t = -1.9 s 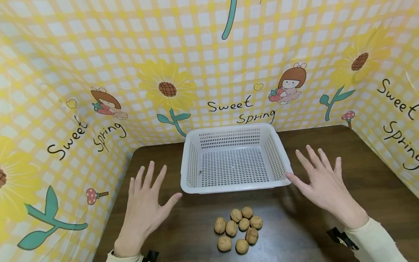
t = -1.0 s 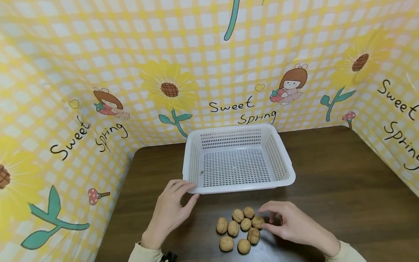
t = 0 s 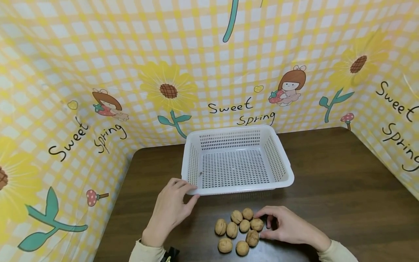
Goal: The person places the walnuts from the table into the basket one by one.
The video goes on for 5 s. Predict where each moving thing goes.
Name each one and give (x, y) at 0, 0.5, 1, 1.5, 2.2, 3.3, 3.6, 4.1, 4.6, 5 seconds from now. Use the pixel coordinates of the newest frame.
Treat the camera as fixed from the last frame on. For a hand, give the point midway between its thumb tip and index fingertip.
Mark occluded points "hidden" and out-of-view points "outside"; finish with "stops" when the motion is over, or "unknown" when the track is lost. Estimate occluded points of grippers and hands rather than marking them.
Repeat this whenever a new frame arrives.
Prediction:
tan walnut: (257, 225) (258, 227) (260, 225) (256, 202) (227, 137) (230, 153) stops
right hand: (249, 224) (249, 226) (250, 223) (248, 201) (221, 137) (222, 152) (223, 152) (225, 144) (241, 181) (245, 210)

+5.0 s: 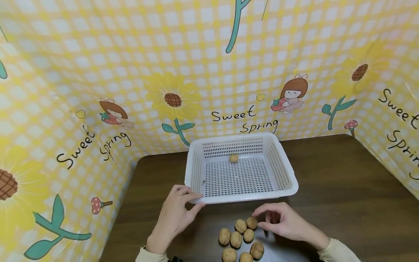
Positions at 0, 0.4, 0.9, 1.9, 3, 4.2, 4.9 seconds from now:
tan walnut: (252, 223) (252, 223) (252, 223) (256, 224) (247, 149) (246, 152) (244, 157)
right hand: (249, 218) (247, 220) (245, 222) (245, 221) (238, 150) (235, 151) (235, 156)

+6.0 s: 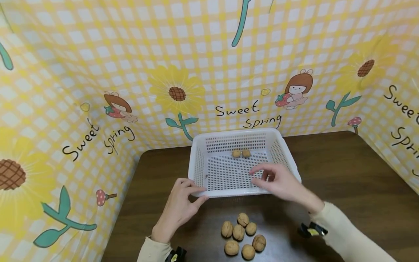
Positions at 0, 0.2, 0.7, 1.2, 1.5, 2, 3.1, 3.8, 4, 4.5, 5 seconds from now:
tan walnut: (243, 219) (243, 219) (243, 219) (243, 219) (243, 219) (242, 217) (235, 156) (230, 140) (230, 149) (232, 164) (232, 165)
right hand: (242, 178) (239, 197) (236, 215) (235, 218) (234, 217) (233, 216) (225, 156) (219, 140) (220, 148) (222, 164) (224, 161)

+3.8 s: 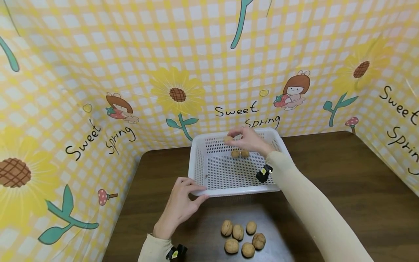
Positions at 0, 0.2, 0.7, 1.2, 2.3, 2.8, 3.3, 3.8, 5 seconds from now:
tan walnut: (229, 140) (229, 149) (231, 164) stops
tan walnut: (251, 228) (251, 228) (251, 228) (251, 228) (251, 228) (251, 228) (251, 227) (251, 226) (239, 126)
right hand: (219, 140) (220, 148) (222, 164) (224, 161) (241, 217) (243, 222) (242, 222) (243, 223) (231, 126)

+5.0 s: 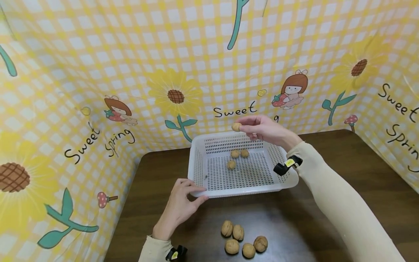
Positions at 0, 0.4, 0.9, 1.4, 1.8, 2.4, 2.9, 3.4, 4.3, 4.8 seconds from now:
tan walnut: (237, 127) (240, 139) (239, 157) (238, 162) stops
darker brown walnut: (261, 244) (261, 244) (261, 244) (261, 244) (261, 244) (261, 244) (261, 244) (261, 243) (270, 211) (264, 151)
right hand: (230, 127) (231, 139) (231, 156) (230, 159) (227, 154) (237, 212) (255, 235) (254, 240) (262, 209) (258, 150)

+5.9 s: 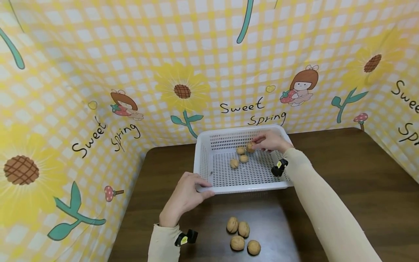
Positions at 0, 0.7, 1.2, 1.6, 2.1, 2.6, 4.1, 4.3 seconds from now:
right hand: (244, 144) (245, 153) (242, 142) (229, 155) (225, 216) (225, 220) (224, 222) (224, 225)

